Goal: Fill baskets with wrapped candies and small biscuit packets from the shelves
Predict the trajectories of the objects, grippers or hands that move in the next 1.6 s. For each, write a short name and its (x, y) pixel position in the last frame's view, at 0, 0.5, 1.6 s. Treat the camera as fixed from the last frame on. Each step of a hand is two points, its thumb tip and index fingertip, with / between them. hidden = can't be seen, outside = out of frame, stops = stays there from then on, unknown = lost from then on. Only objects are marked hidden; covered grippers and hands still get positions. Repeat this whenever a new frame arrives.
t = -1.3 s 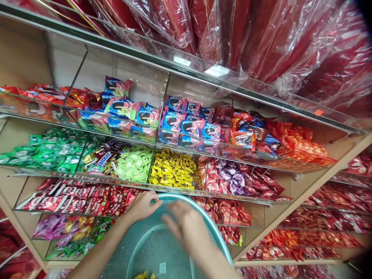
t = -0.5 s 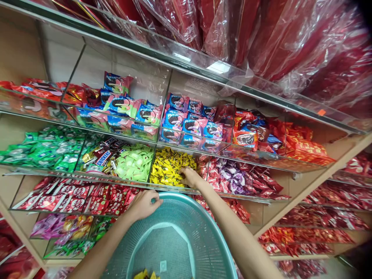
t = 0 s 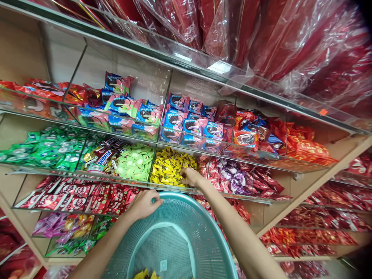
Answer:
teal plastic basket: (169, 240) (171, 220) (177, 257)
left hand: (163, 200)/(158, 206) (162, 199)/(157, 207) (169, 215)/(162, 221)
right hand: (181, 183)/(180, 176) (180, 189)/(181, 178) (181, 174)/(183, 166)

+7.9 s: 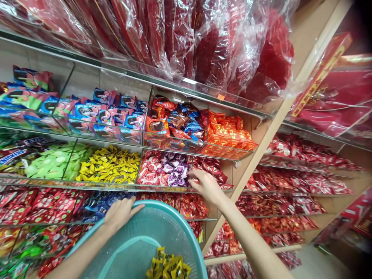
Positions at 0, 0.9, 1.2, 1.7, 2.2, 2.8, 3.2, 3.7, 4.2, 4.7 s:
teal plastic basket: (142, 245) (142, 240) (144, 245) (138, 268) (140, 262) (134, 273) (134, 272) (136, 251) (141, 242) (141, 244)
handful of purple wrapped candies: hidden hidden hidden hidden (176, 165) (144, 239) (157, 249) (150, 254) (155, 251) (154, 250)
right hand: (190, 181)/(187, 177) (178, 171)/(171, 159) (179, 170)/(172, 161) (181, 163)/(174, 156) (180, 166)/(172, 157) (145, 246)/(138, 238) (158, 254)/(152, 247) (154, 260)/(150, 246) (167, 173)/(165, 167) (168, 167)/(166, 163)

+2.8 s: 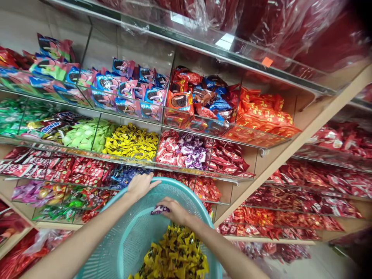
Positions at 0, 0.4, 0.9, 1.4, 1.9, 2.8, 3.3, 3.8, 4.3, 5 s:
teal plastic basket: (152, 234) (152, 233) (154, 217) (158, 211) (158, 213) (156, 212) (159, 208) (157, 211) (157, 213) (157, 221)
handful of purple wrapped candies: (160, 209) (172, 220) (165, 222) (170, 220) (169, 220) (170, 221) hidden hidden hidden hidden
handful of purple wrapped candies: hidden hidden hidden (187, 149) (187, 147) (171, 212) hidden hidden hidden hidden
right hand: (161, 215)/(155, 208) (173, 223)/(167, 217) (168, 227)/(165, 216) (184, 154)/(182, 147) (187, 148)/(184, 144) (172, 198)/(171, 195) (184, 161)/(192, 154) (189, 163)/(190, 152) stops

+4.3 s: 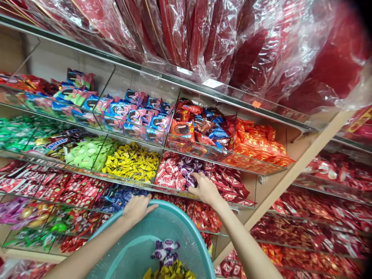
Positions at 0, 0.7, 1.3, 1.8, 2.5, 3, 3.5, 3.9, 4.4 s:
teal plastic basket: (151, 244) (150, 256) (149, 248) (151, 237) (152, 237) (153, 237) (153, 227) (152, 238) (145, 257)
handful of purple wrapped candies: (191, 182) (190, 179) (173, 223) (160, 238) hidden hidden hidden hidden hidden
handful of purple wrapped candies: hidden hidden hidden hidden hidden hidden (180, 163) (190, 166) (171, 232)
right hand: (190, 186)/(191, 174) (188, 185)/(192, 173) (175, 233)/(169, 210) (161, 251)/(157, 227) (197, 167)/(194, 165) (191, 162)/(188, 157) (178, 163)/(178, 156) (189, 166)/(191, 160) (170, 241)/(167, 230)

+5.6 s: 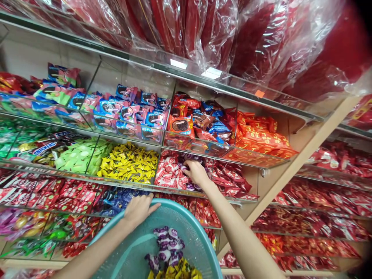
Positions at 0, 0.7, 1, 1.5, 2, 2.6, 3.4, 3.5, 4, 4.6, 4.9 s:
teal plastic basket: (156, 243) (146, 274) (142, 275) (154, 249) (156, 248) (143, 278) (152, 263) (152, 262) (156, 248) (156, 254) (156, 252)
handful of purple wrapped candies: (185, 167) (188, 169) (187, 197) (174, 236) hidden hidden hidden hidden hidden hidden hidden
handful of purple wrapped candies: hidden hidden hidden hidden (200, 176) (185, 224) hidden hidden hidden hidden hidden
right hand: (184, 170)/(183, 166) (186, 169)/(185, 165) (189, 203)/(185, 193) (174, 246)/(175, 235) (201, 177)/(199, 178) (181, 231)/(183, 219) (191, 199)/(192, 198) (197, 183)/(196, 183) (183, 158)/(184, 156) (189, 166)/(189, 157) (185, 168)/(182, 157)

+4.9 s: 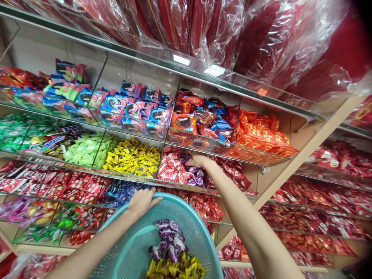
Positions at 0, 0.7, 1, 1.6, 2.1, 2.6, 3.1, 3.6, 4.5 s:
teal plastic basket: (158, 240) (153, 254) (148, 264) (145, 276) (146, 258) (155, 246) (155, 248) (144, 274) (151, 254)
handful of purple wrapped candies: (188, 160) (191, 161) (189, 164) (185, 234) hidden hidden hidden hidden hidden
handful of purple wrapped candies: hidden hidden hidden hidden hidden (190, 165) (192, 163) (191, 187) hidden
right hand: (187, 164)/(184, 153) (189, 166)/(190, 155) (190, 170)/(189, 159) (184, 233)/(181, 215) (171, 218)/(177, 212) (195, 170)/(187, 161) (194, 169)/(189, 157) (191, 195)/(184, 177) (190, 201)/(192, 196)

